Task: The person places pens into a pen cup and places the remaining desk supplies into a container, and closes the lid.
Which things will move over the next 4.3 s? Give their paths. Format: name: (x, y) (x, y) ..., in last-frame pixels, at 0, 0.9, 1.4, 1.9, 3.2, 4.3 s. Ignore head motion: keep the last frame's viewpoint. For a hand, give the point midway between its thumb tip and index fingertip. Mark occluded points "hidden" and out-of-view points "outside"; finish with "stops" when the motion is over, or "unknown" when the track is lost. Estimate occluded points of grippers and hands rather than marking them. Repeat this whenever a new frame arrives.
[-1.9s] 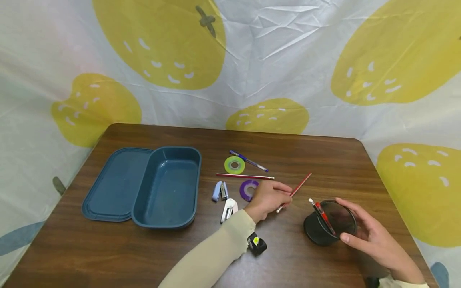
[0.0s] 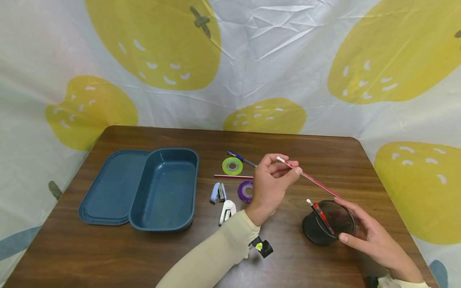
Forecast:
red pencil with white eraser: (309, 178) (318, 201) (321, 206) (325, 209) stops
left hand: (294, 164) (309, 179) (314, 186) (314, 189) (274, 171) (258, 166)

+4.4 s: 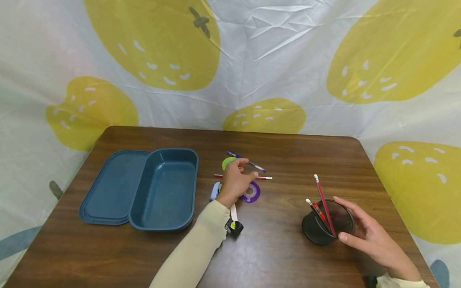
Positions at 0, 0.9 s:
left hand: (254, 166) (237, 152)

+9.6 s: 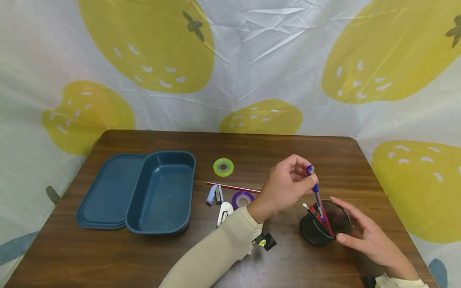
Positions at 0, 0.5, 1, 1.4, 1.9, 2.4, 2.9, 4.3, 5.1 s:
blue ballpoint pen: (317, 194) (318, 203) (319, 211) (319, 220) stops
red pencil with white eraser: (237, 188) (237, 188) (237, 188) (237, 188) (237, 188) (237, 188) (237, 188) (252, 195) (259, 185)
left hand: (313, 174) (315, 184) (316, 187) (308, 183) (283, 182) (274, 185) (280, 191) (253, 173) (253, 173)

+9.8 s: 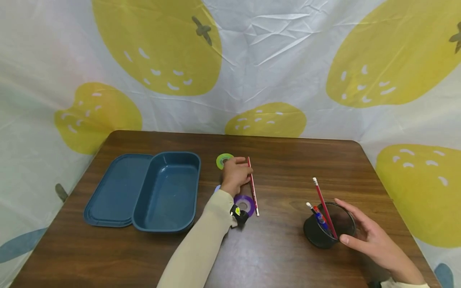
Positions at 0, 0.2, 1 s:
red pencil with white eraser: (254, 186) (254, 187) (265, 180)

